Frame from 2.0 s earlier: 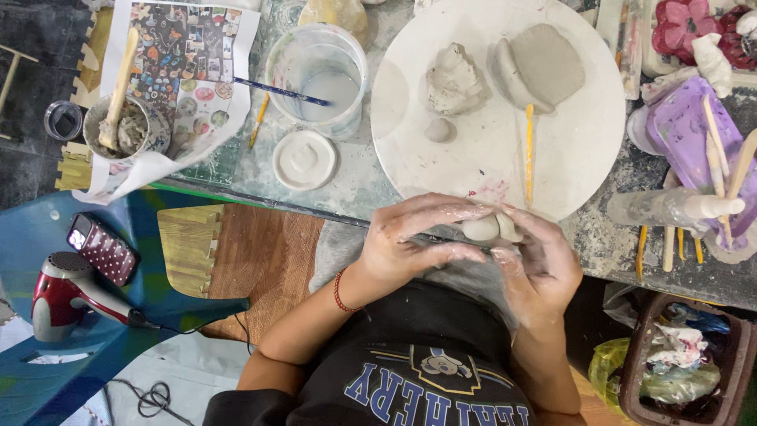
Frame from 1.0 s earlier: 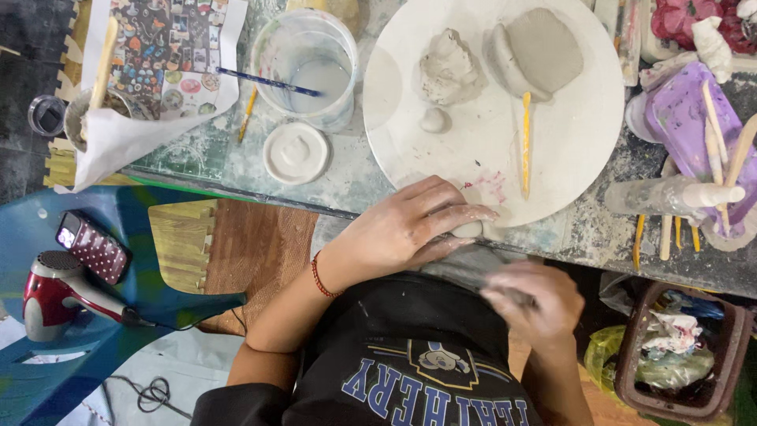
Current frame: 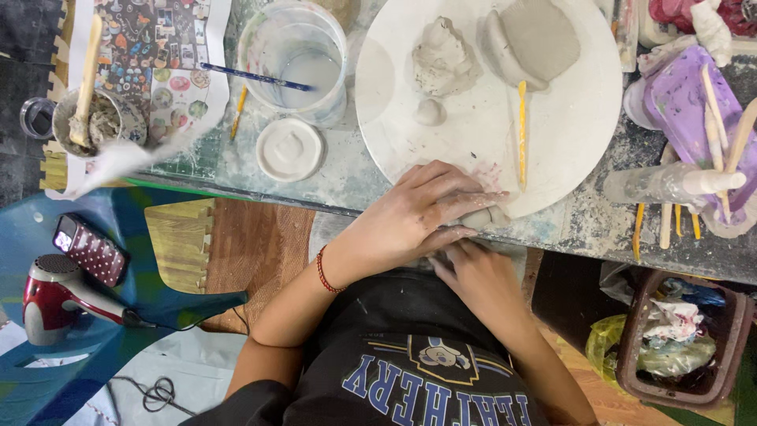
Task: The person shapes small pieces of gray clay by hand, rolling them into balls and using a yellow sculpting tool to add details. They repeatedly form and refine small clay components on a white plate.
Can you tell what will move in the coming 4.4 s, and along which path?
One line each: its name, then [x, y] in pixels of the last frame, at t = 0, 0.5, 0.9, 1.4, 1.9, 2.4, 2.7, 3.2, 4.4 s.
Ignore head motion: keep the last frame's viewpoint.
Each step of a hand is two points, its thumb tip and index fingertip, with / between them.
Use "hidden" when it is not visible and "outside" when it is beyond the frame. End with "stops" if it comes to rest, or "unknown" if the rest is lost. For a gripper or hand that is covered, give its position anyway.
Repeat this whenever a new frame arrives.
gray clay figure body: [478, 218] [481, 212] [480, 206] [480, 206] [485, 202] [485, 214] [493, 213] [485, 200] [478, 199]
small oval gray clay piece: hidden [500, 239] [483, 229] [457, 211] [456, 202] [464, 214] [468, 212] [459, 200] [451, 198]
left hand: [469, 240]/[499, 196] [471, 244]/[501, 195] [467, 248]/[489, 215] [456, 235]/[453, 198] [455, 224]/[452, 183] [470, 240]/[467, 196] [478, 244]/[472, 197] [472, 221]/[459, 185] [468, 222]/[457, 187]
right hand: [433, 263]/[447, 244] [502, 254]/[520, 229] [483, 239]/[520, 210] [473, 227]/[489, 187] [478, 215]/[503, 184] [478, 221]/[510, 211] [485, 219]/[531, 207] [499, 219]/[526, 190] [491, 229]/[517, 200]

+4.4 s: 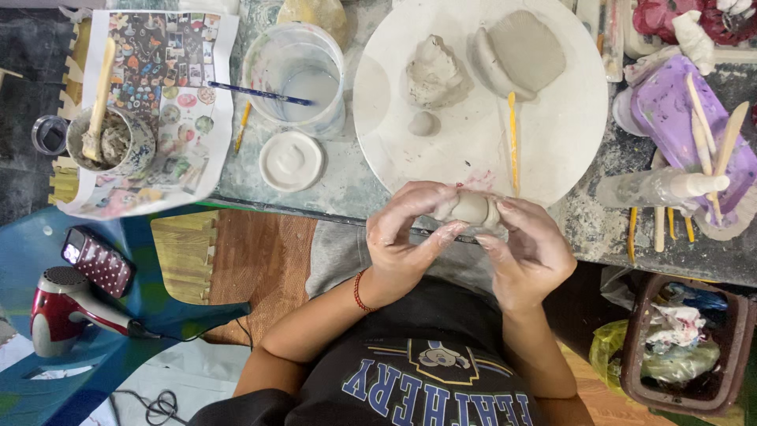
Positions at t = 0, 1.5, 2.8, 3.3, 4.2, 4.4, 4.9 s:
gray clay figure body: [471, 208] [468, 217] [465, 217] [476, 221] [450, 217] [452, 220] [452, 190]
small oval gray clay piece: [445, 207] [487, 236] [489, 226] [487, 213] [462, 238] [466, 242] [488, 226]
yellow sculpting tool: [513, 143] [508, 144] [496, 152] stops
left hand: [461, 230]/[449, 197] [470, 245]/[464, 178] [458, 237]/[443, 187] [459, 242]/[457, 205] [450, 224]/[446, 203] [448, 230]/[447, 208] [449, 210]/[451, 167]
right hand: [484, 237]/[508, 209] [492, 248]/[506, 223] [480, 246]/[512, 212] [496, 227]/[492, 203] [451, 246]/[477, 220] [455, 248]/[484, 230] [477, 229]/[509, 215]

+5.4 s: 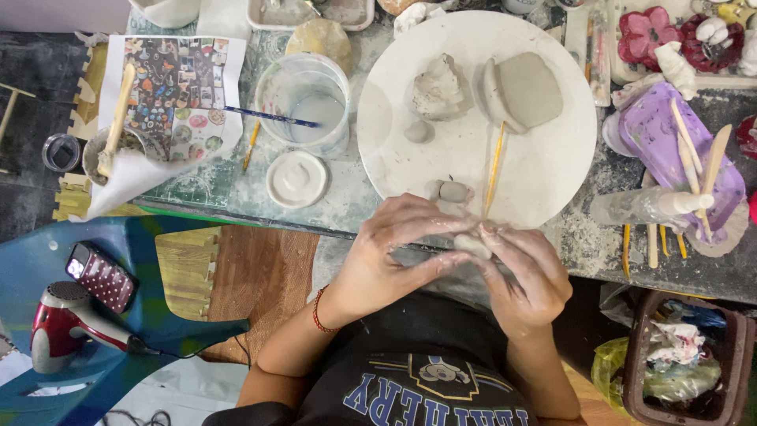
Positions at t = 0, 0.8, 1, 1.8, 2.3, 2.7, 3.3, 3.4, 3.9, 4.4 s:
small oval gray clay piece: [472, 246] [484, 249] [492, 248] [488, 233] [489, 245] [533, 210] [537, 195] [535, 195] [524, 205] [541, 185]
left hand: [456, 267]/[462, 227] [459, 252]/[464, 234] [461, 251]/[467, 240] [459, 244]/[457, 217] [464, 255]/[462, 210] [462, 227]/[476, 206] [488, 165]/[496, 147] [482, 165]/[491, 146] [495, 213]/[505, 187] [461, 157]/[469, 137]
right hand: [469, 254]/[491, 233] [486, 256]/[503, 240] [498, 252]/[505, 237] [496, 258]/[506, 228] [488, 251]/[497, 233] [540, 207]/[542, 201] [537, 190]/[541, 189] [534, 190]/[541, 188] [523, 203]/[524, 198] [537, 180]/[548, 163]

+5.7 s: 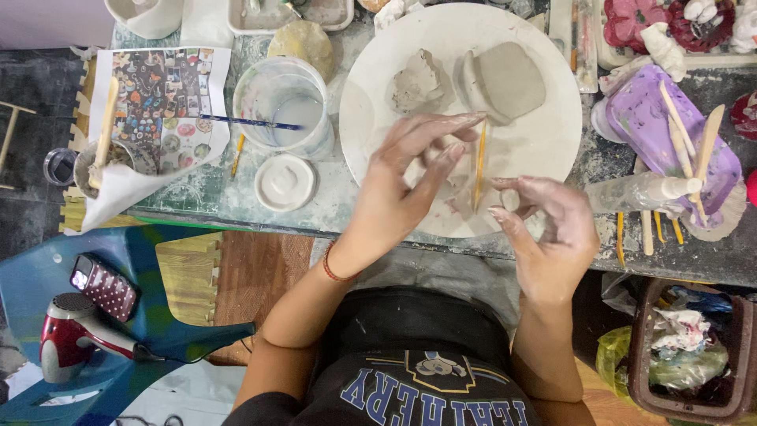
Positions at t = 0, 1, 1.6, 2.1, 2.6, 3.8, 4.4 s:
small oval gray clay piece: [509, 200] hidden hidden hidden hidden [351, 271] [417, 271]
small gray clay scrap: [465, 134] hidden hidden [424, 148] stops
left hand: [450, 162]/[461, 129] [297, 235]/[347, 146] [241, 319]/[260, 181] [385, 401]/[409, 287] [323, 323]/[333, 163] [275, 236]/[320, 152] [407, 284]/[410, 269]
right hand: [494, 212]/[529, 188] [302, 373]/[268, 297] [344, 343]/[343, 236] [291, 317]/[275, 201] [339, 264]/[391, 190] [364, 281]/[369, 251] [400, 302]/[409, 263]

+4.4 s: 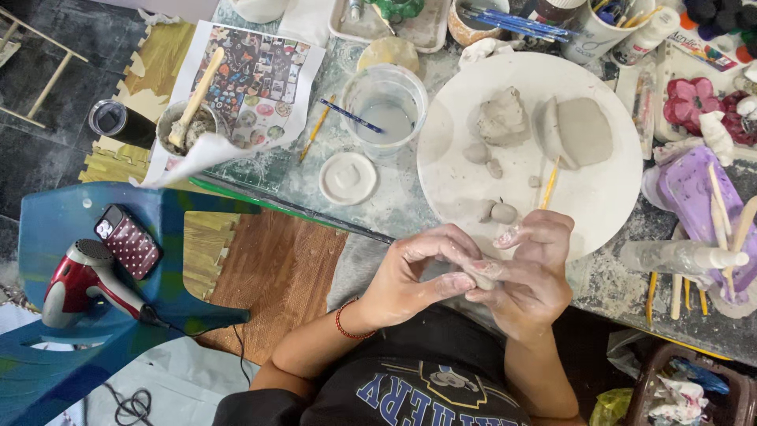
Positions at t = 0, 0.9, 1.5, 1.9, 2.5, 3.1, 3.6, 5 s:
gray clay figure body: [500, 213] [500, 213] [500, 213] [500, 213] [500, 213] [501, 226] [507, 244] [506, 244]
small oval gray clay piece: [483, 277] [477, 309] hidden hidden [449, 260] [460, 218] [476, 240] [481, 253]
left hand: [467, 288]/[471, 275] [462, 327]/[456, 305] [467, 337]/[459, 317] [463, 309]/[451, 307] [458, 279]/[448, 270] [454, 238]/[452, 210] [475, 263]/[470, 228] [476, 270]/[483, 245]
right hand: [464, 302]/[480, 267] [481, 327]/[482, 308] [490, 338]/[486, 316] [495, 321]/[473, 316] [494, 248]/[499, 220] [496, 237]/[510, 207] [489, 252]/[513, 223] [491, 249]/[513, 231]

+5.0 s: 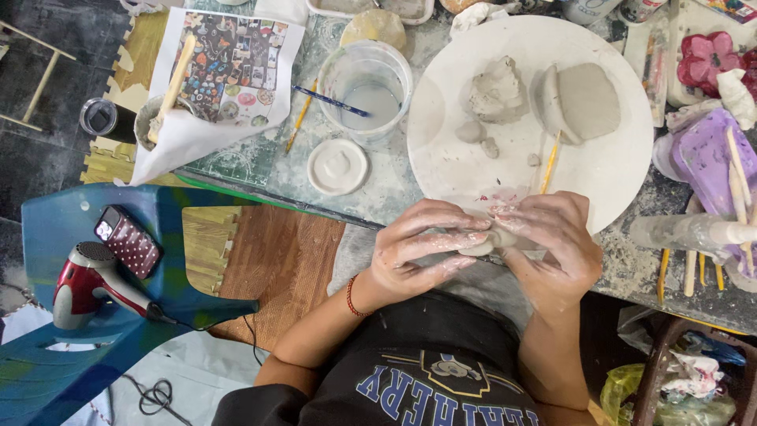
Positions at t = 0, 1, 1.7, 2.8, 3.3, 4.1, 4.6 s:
gray clay figure body: [503, 235] [496, 230] [494, 209] [490, 220] [493, 220] [489, 220] [493, 212]
small oval gray clay piece: [475, 247] [481, 255] [461, 214] [478, 210] [476, 213] [473, 212] [465, 205]
left hand: [471, 265]/[475, 239] [481, 274]/[483, 244] [457, 236]/[456, 205] [460, 226]/[465, 210] [466, 235]/[468, 200] [454, 222]/[465, 199] [446, 216]/[455, 191]
right hand: [489, 240]/[510, 221] [494, 229]/[504, 213] [485, 226]/[510, 192] [486, 219]/[502, 198] [493, 217]/[503, 196] [494, 218]/[504, 196] [490, 219]/[508, 190]

